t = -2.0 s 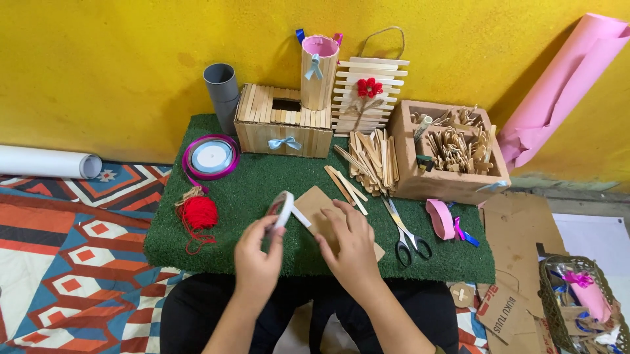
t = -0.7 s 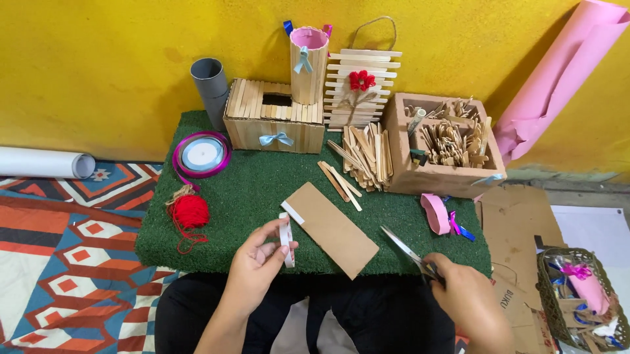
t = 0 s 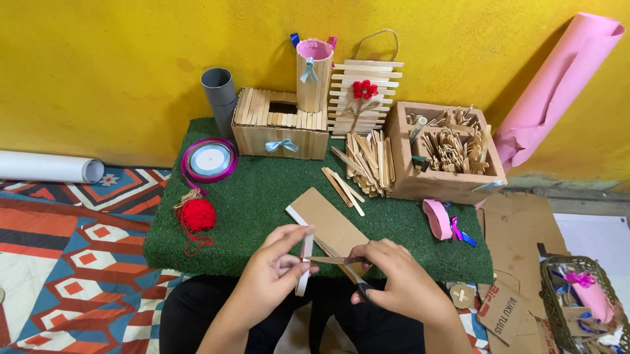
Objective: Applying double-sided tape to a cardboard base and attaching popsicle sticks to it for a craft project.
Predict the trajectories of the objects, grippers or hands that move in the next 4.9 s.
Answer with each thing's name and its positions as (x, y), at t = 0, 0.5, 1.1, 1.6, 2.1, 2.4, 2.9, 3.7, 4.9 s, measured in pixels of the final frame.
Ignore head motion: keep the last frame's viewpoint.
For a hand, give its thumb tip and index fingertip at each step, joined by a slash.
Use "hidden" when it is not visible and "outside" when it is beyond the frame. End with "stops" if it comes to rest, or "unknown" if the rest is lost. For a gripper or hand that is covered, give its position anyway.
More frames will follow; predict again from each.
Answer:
white double-sided tape roll: (303, 269) (307, 281) (293, 269) (307, 274) (276, 241) (259, 223) (248, 214) stops
black-handled scissors: (343, 263) (341, 272) (412, 241) (404, 240) stops
short white tape strip: hidden (318, 248) (296, 240) (311, 243) (332, 248) (347, 251) (338, 236) (320, 196) (314, 196)
left hand: (303, 271)/(314, 229) (309, 274)/(329, 239) (290, 265)/(297, 227) (309, 277)/(329, 250) (314, 283)/(340, 258) (270, 245)/(282, 214) (287, 224)/(284, 203) (328, 241)/(302, 190) (324, 242)/(303, 196)
right hand: (352, 302)/(349, 265) (367, 293)/(343, 271) (416, 264)/(420, 247) (408, 257)/(410, 233) (345, 272)/(343, 265) (362, 264)/(365, 259) (360, 282)/(343, 240) (332, 204)/(333, 204) (328, 206)/(330, 211)

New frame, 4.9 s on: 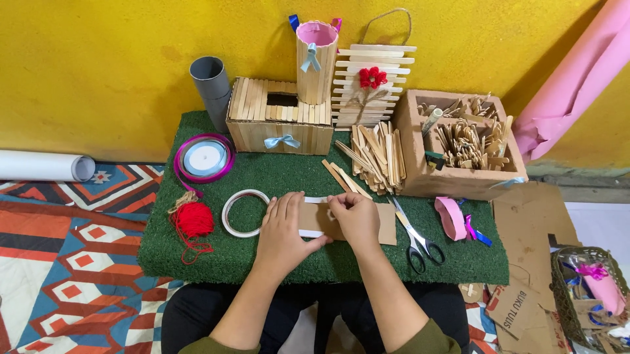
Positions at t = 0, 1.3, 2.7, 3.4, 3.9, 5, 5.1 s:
white double-sided tape roll: (246, 213) (246, 213) (246, 213) (246, 213) (247, 211) (298, 229) (301, 229)
short white tape strip: (316, 200) (318, 200) (316, 203) (345, 197) stops
left hand: (327, 242)/(303, 194) (328, 240)/(310, 201) (330, 239)/(310, 202) (329, 238)/(306, 200) (284, 223)/(273, 195) (315, 263)/(313, 230) (316, 262)/(313, 231)
right hand: (330, 203)/(332, 207) (334, 202)/(336, 209) (333, 203)/(357, 199) (353, 221)/(363, 210) (331, 271)/(342, 235) (319, 258)/(318, 242) (320, 256)/(322, 238)

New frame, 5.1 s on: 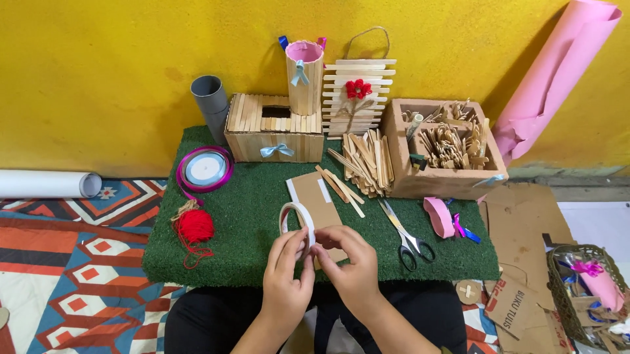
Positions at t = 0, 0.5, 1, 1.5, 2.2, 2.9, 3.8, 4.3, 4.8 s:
white double-sided tape roll: (296, 229) (296, 229) (296, 226) (296, 227) (271, 234) (300, 239) (311, 269) (306, 269) (287, 261)
black-handled scissors: (405, 235) (405, 235) (405, 235) (405, 235) (403, 234) (393, 248) (342, 251) (346, 250) (387, 235)
short white tape strip: hidden hidden hidden hidden hidden hidden hidden (313, 243) (287, 230)
left hand: (311, 259)/(307, 229) (313, 261)/(310, 231) (315, 257)/(311, 229) (317, 257)/(312, 229) (277, 242)/(266, 216) (298, 252)/(287, 200) (311, 267)/(324, 222) (313, 263)/(326, 232) (293, 252)/(293, 219)
right hand: (314, 252)/(315, 236) (315, 257)/(316, 240) (314, 255)/(318, 239) (315, 254)/(318, 243) (414, 259)/(417, 239) (402, 272)/(394, 243) (365, 278)/(347, 251) (369, 269)/(349, 244) (389, 259)/(402, 244)

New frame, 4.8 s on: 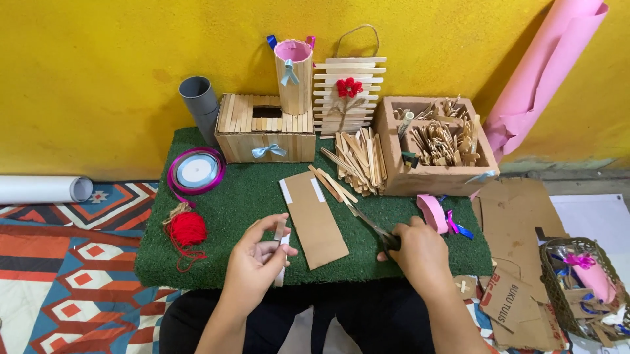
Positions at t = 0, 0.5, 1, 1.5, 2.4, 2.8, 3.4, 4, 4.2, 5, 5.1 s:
white double-sided tape roll: (281, 261) (263, 238) (248, 218) (244, 214) stops
brown cardboard rectangle: (313, 218) (313, 218) (313, 214) (323, 221) (333, 223) stops
short white tape strip: (280, 229) (327, 234) (320, 211) (334, 218) (326, 235) stops
left hand: (286, 252)/(286, 218) (313, 262)/(328, 229) (276, 231)/(283, 194) (294, 226)/(292, 209) (313, 239)/(317, 229) (313, 239)/(320, 228) (312, 240)/(317, 228) (311, 239)/(316, 231) (311, 239)/(316, 229) (309, 241)/(311, 238) (313, 236)/(313, 238)
right hand: (383, 256)/(396, 241) (331, 242)/(334, 240) (313, 254)/(323, 220) (345, 254)/(344, 230) (343, 238)/(341, 241) (340, 241)/(342, 247) (340, 240)/(341, 244) (339, 241)/(342, 249) stops

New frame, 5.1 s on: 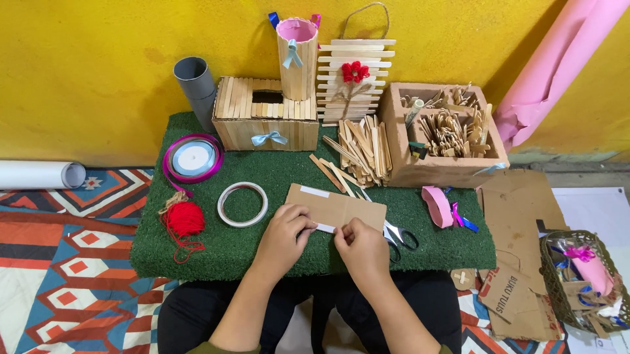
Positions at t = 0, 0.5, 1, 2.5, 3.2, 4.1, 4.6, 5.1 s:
white double-sided tape roll: (242, 205) (242, 205) (242, 202) (308, 249) (289, 247) (316, 289) (317, 294) (280, 246)
brown cardboard rectangle: (335, 213) (333, 214) (331, 212) (306, 207) stops
black-handled scissors: (391, 229) (391, 229) (391, 229) (391, 229) (389, 231) (353, 273) (365, 257) (390, 224)
short white tape strip: (325, 228) (324, 227) (289, 213) stops
short white tape strip: hidden hidden hidden hidden hidden hidden (326, 252) (293, 225)
left hand: (313, 227)/(313, 229) (304, 239)/(314, 229) (279, 234)/(283, 227) (317, 265)/(324, 253) (287, 250)/(286, 229) (315, 286)/(322, 256) (316, 294)/(327, 261) (284, 257)/(291, 237)
right hand: (341, 232)/(345, 243) (342, 244)/(328, 229) (359, 235)/(357, 218) (342, 251)/(341, 242) (401, 258)/(402, 235) (376, 309)/(355, 273) (376, 292)/(367, 244) (396, 252)/(398, 225)

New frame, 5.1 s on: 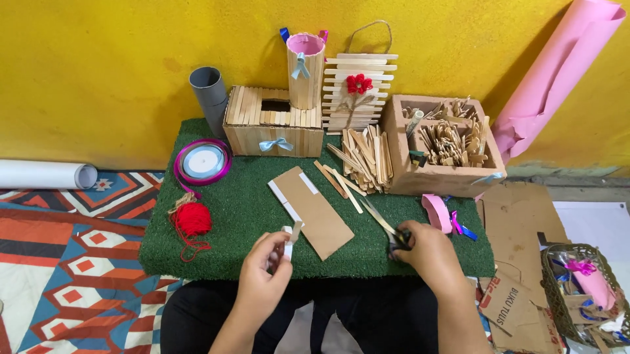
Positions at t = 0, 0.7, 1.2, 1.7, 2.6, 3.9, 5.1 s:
white double-sided tape roll: (283, 251) (303, 246) (249, 199) (245, 194) stops
short white tape strip: (296, 230) (339, 241) (321, 231) (334, 207) (320, 202) (321, 203) (334, 212)
left hand: (287, 262)/(295, 242) (317, 273)/(318, 238) (257, 223)/(265, 193) (302, 216)/(304, 196) (308, 222)/(313, 200) (307, 222)/(316, 197) (307, 221)/(321, 203)
right hand: (396, 259)/(398, 233) (355, 242)/(355, 237) (329, 262)/(325, 229) (339, 212)/(338, 210) (331, 209)/(336, 215) (332, 208)/(336, 214) (344, 224)/(364, 234)

